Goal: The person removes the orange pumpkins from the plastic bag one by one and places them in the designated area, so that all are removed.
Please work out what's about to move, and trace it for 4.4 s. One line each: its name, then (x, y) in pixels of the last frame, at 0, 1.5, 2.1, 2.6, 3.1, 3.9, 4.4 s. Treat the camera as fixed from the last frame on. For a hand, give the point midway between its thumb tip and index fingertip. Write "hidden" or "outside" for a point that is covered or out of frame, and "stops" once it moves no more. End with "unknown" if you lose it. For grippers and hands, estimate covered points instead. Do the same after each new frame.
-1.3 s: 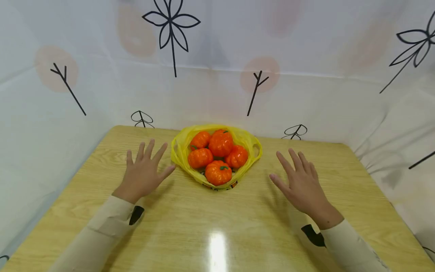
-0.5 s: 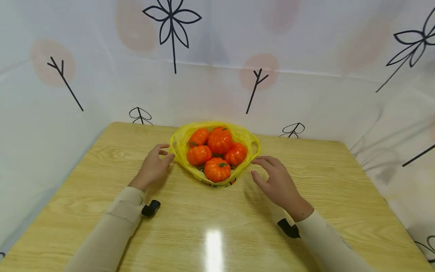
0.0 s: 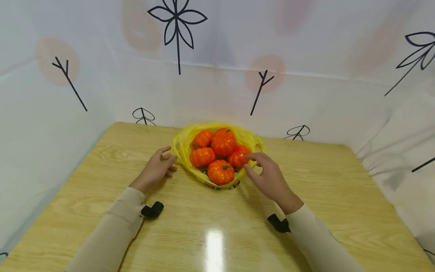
left hand: (179, 151) (182, 157) (190, 166) (197, 172) stops
right hand: (250, 162) (235, 173) (233, 173) stops

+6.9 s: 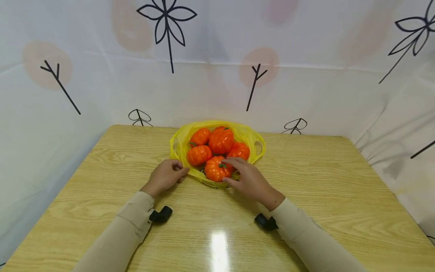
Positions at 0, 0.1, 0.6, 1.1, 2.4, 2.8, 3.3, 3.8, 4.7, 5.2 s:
small orange pumpkin: (218, 168) (218, 169) (220, 166) (227, 164) (246, 152) (254, 148) (262, 145) (270, 144) (278, 147) (280, 150)
right hand: (227, 172) (228, 171) (230, 169) (237, 167) (257, 155) (264, 151) (273, 147) (280, 145) (290, 146) (290, 148)

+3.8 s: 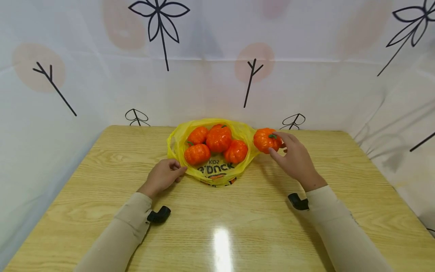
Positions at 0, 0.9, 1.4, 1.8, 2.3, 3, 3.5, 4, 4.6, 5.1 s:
small orange pumpkin: (268, 141) (276, 144) (278, 147) stops
right hand: (278, 142) (288, 142) (289, 145) (289, 146) (288, 147) (287, 148) (287, 148) (287, 148) (287, 140) (281, 141)

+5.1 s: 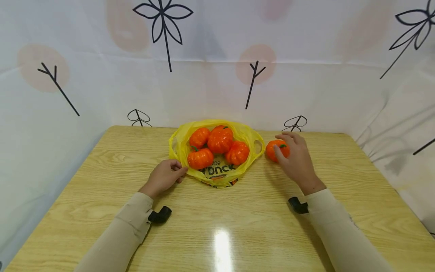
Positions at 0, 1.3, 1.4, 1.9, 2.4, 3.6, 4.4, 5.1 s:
right hand: (282, 143) (258, 150) (255, 150) (239, 149) (226, 143) (217, 144) (217, 144) (225, 146)

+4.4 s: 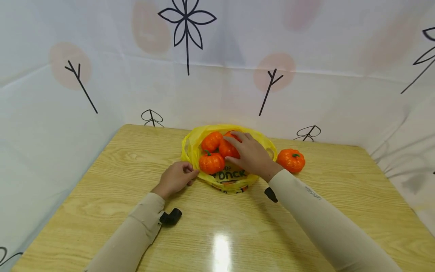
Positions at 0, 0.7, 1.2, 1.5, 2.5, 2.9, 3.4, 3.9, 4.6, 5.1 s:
small orange pumpkin: (232, 147) (238, 151) (247, 155) (252, 157) (266, 158) (278, 151) (287, 148) (304, 144) (314, 142) (318, 145)
right hand: (230, 149) (239, 151) (247, 154) (253, 156) (269, 158) (281, 153) (295, 147) (311, 139) (322, 140) (328, 142)

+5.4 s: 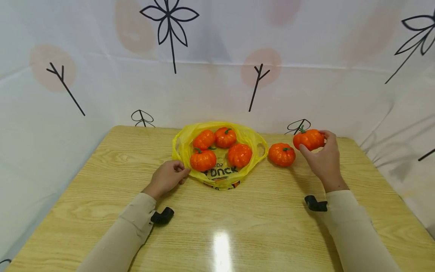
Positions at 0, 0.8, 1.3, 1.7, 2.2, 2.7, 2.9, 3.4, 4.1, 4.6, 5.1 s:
small orange pumpkin: (309, 141) (308, 148) (309, 150) (309, 151) stops
right hand: (319, 137) (319, 144) (320, 147) (319, 149) (321, 151) (320, 153) (320, 154) (319, 156) (319, 154) (319, 152) (315, 139)

